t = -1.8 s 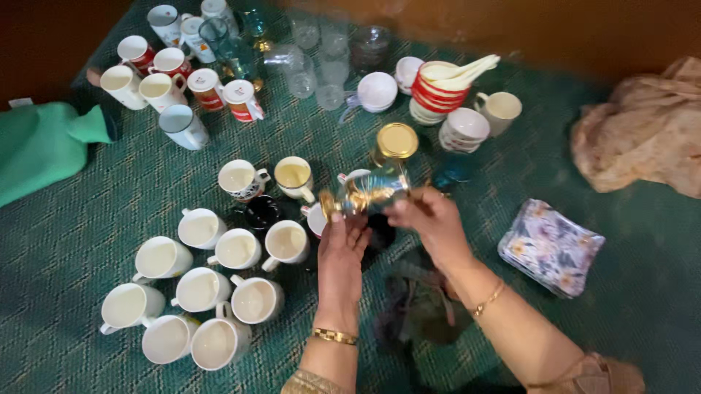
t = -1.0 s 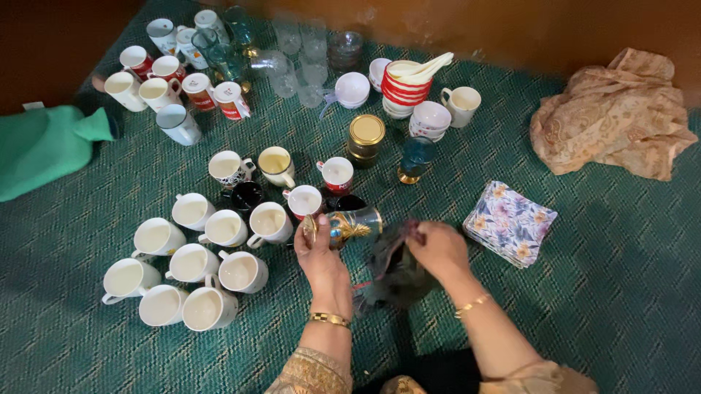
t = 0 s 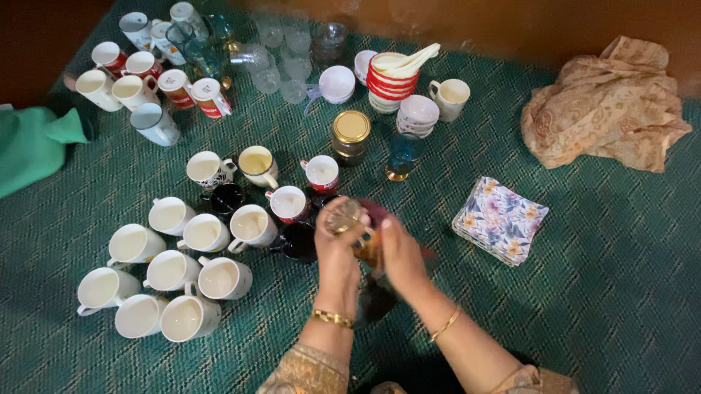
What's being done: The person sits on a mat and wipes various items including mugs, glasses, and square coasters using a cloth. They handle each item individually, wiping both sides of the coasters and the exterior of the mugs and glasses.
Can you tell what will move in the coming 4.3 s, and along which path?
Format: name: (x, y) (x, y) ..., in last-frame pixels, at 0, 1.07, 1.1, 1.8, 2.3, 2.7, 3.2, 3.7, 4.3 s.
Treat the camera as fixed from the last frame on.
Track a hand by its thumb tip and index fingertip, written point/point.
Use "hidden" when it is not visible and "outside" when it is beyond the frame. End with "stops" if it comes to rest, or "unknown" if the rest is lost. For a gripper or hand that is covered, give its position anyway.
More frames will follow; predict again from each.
blue glass with gold base: (349, 223) (337, 216) (335, 216) (335, 224) (335, 227) (345, 224) (359, 213) (339, 217) (376, 250)
dark green and red wiping cloth: (376, 246) (373, 226) (371, 226) (387, 222) (378, 241) (374, 245) (382, 248) (399, 202) (394, 234)
left hand: (366, 218)/(346, 199) (352, 203)/(344, 199) (348, 202)/(344, 200) (299, 208)/(308, 203) (314, 199)/(326, 201) (326, 196)/(331, 196) (362, 213)/(358, 203) (369, 229)/(342, 203) (373, 257)/(365, 244)
right hand: (382, 226)/(376, 229) (356, 262)/(375, 222) (356, 262)/(374, 222) (362, 246)/(368, 245) (345, 282)/(342, 256) (352, 264)/(351, 246) (373, 239)/(374, 227) (396, 239)/(395, 215) (379, 225)/(398, 225)

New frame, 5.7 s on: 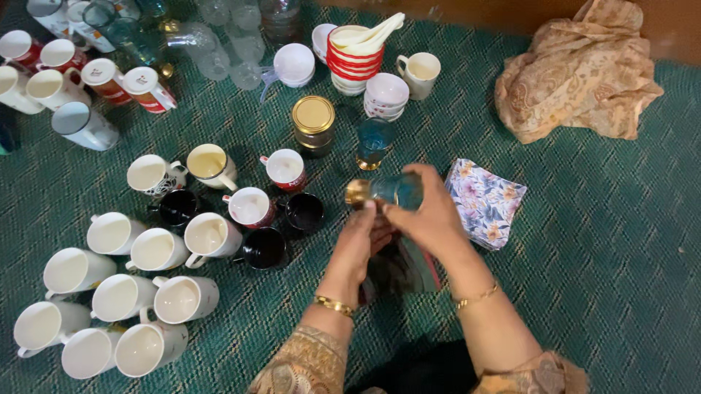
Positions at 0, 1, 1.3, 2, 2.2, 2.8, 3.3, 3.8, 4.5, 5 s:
blue glass with gold base: (388, 192) (405, 148) stops
dark green and red wiping cloth: (401, 268) (401, 268) (401, 268) (401, 268) (369, 254) (323, 223) (366, 195) (340, 236) (356, 200) (366, 215)
square floral coaster: (486, 201) (486, 201) (470, 196) (334, 212) (299, 213) (311, 209) (334, 241) (320, 215) (322, 234) (324, 252)
left hand: (369, 205)/(384, 211) (370, 206)/(373, 204) (375, 207)/(379, 207) (319, 218)/(313, 197) (276, 218)/(280, 198) (288, 219)/(313, 214) (322, 238)/(325, 214) (276, 230)/(306, 212) (293, 230)/(311, 215) (307, 233)/(325, 213)
right hand: (389, 210)/(410, 168) (429, 185)/(444, 156) (437, 226)/(440, 221) (368, 265)/(360, 239) (374, 262)/(389, 208) (342, 255)/(340, 240) (359, 224)/(358, 197) (321, 284)/(306, 263) (355, 241)/(338, 214) (345, 240)/(333, 211)

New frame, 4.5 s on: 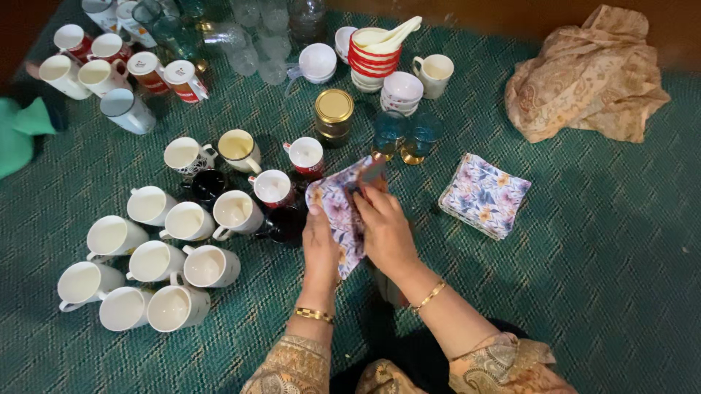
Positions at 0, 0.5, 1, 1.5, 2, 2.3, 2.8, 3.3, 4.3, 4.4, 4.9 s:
dark green and red wiping cloth: (373, 178) (382, 192) (358, 216) (367, 264) (379, 203) (374, 202) (379, 225) (355, 254) stops
square floral coaster: (341, 211) (341, 228) (333, 188) (335, 196) (348, 196) (363, 184) (354, 214) (341, 186) (470, 181) (485, 160) (477, 130)
left hand: (314, 206)/(329, 198) (326, 211)/(342, 197) (294, 201)/(310, 187) (274, 187)/(291, 193) (331, 204)/(349, 202) (313, 207)/(348, 199) (356, 222)/(366, 216) (325, 206)/(334, 202) (417, 220)/(416, 203) (425, 212)/(421, 195) (422, 199)/(418, 190)
right hand: (370, 220)/(356, 194) (360, 219)/(351, 192) (332, 262)/(325, 234) (375, 220)/(374, 209) (370, 217)/(366, 199) (344, 240)/(334, 214) (385, 193)/(384, 169) (402, 199)/(400, 193) (509, 185)/(506, 187) (516, 176)/(511, 175) (498, 137)/(495, 133)

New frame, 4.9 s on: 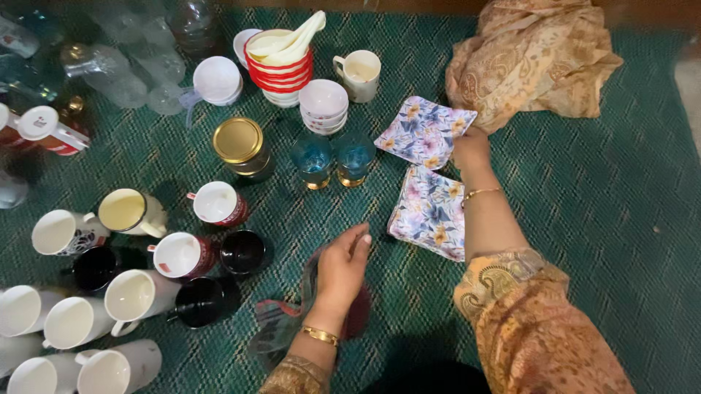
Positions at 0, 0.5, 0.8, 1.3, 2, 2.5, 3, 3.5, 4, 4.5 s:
dark green and red wiping cloth: (294, 312) (294, 312) (294, 312) (294, 312) (294, 312) (312, 341) (260, 325) (288, 286) (283, 303) (272, 313)
square floral coaster: (430, 211) (430, 211) (430, 211) (433, 187) (299, 294) (243, 297) (209, 288) (249, 304) (266, 269) (233, 282)
left hand: (367, 238)/(363, 224) (374, 233)/(370, 222) (375, 236)/(372, 226) (352, 246)/(351, 237) (262, 276)/(284, 273) (195, 304)/(218, 273) (204, 304)/(247, 273) (250, 306)/(259, 281) (233, 294)/(272, 276) (210, 289)/(230, 272)
right hand: (451, 133)/(446, 129) (445, 137)/(453, 135) (442, 184)/(446, 177) (469, 169)/(471, 162) (326, 230)/(326, 213) (342, 288)/(335, 264) (246, 357)/(227, 322) (277, 298)/(277, 263) (256, 327)/(242, 295) (253, 366)/(241, 327)

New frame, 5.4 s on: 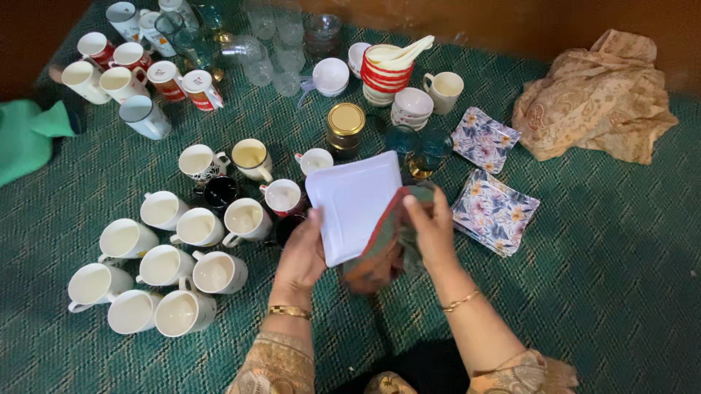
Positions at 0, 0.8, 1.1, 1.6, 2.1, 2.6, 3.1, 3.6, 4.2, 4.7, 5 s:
dark green and red wiping cloth: (389, 243) (375, 230) (385, 241) (381, 228) (410, 276) stops
square floral coaster: (354, 206) (355, 229) (361, 223) (355, 211) (386, 189) (511, 123) (480, 134) stops
square floral coaster: (495, 210) (495, 210) (495, 210) (495, 210) (495, 210) (495, 210) (495, 210) (495, 210) (495, 210) (491, 193) (448, 202)
left hand: (312, 213)/(335, 207) (383, 248)/(373, 244) (365, 236)/(366, 252) (351, 227)/(360, 229) (353, 193)/(367, 188) (434, 180)/(433, 164) (428, 195)/(434, 189) (422, 196)/(428, 191) (417, 200)/(423, 196) (406, 203)/(410, 197) (406, 211)/(394, 193)
right hand: (408, 201)/(411, 188) (375, 205)/(370, 191) (395, 200)/(395, 188) (384, 213)/(386, 196) (445, 198)/(432, 195) (548, 165)/(548, 153) (502, 159)/(500, 156) (489, 163)/(487, 160) (479, 177)/(481, 169) (504, 164)/(502, 154) (448, 169)/(443, 157)

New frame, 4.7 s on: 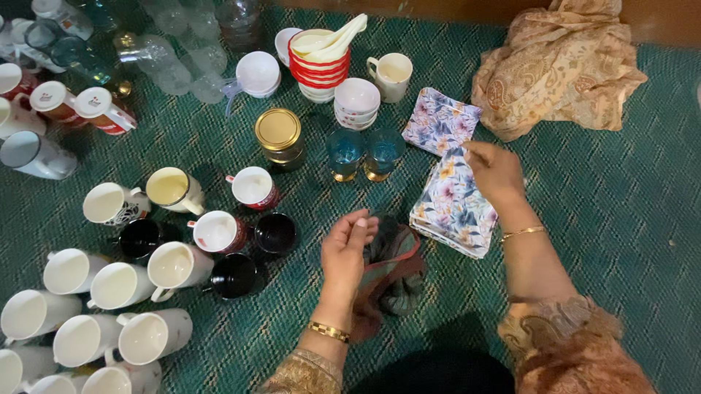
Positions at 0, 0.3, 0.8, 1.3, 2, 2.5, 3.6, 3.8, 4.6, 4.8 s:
dark green and red wiping cloth: (389, 274) (389, 274) (389, 274) (375, 245) (343, 269) (327, 241) (343, 266) (330, 262) (330, 259) (334, 273)
square floral coaster: (456, 197) (403, 228) (298, 262) (255, 275) (274, 262) (274, 290) (294, 274) (312, 296) (250, 275) (240, 268)
left hand: (363, 221)/(368, 211) (362, 234)/(349, 210) (266, 263)/(282, 252) (225, 287)/(238, 267) (231, 290)/(270, 269) (261, 292)/(262, 266) (271, 293)/(279, 266) (296, 295)/(290, 274) (239, 298)/(241, 275) (226, 304)/(237, 278)
right hand: (467, 157)/(465, 147) (403, 181)/(396, 166) (368, 200)/(367, 187) (360, 254)/(362, 239) (266, 333)/(254, 295) (299, 278)/(294, 246) (275, 314)/(258, 272) (283, 297)/(273, 258) (292, 296)/(290, 256) (268, 337)/(258, 298)

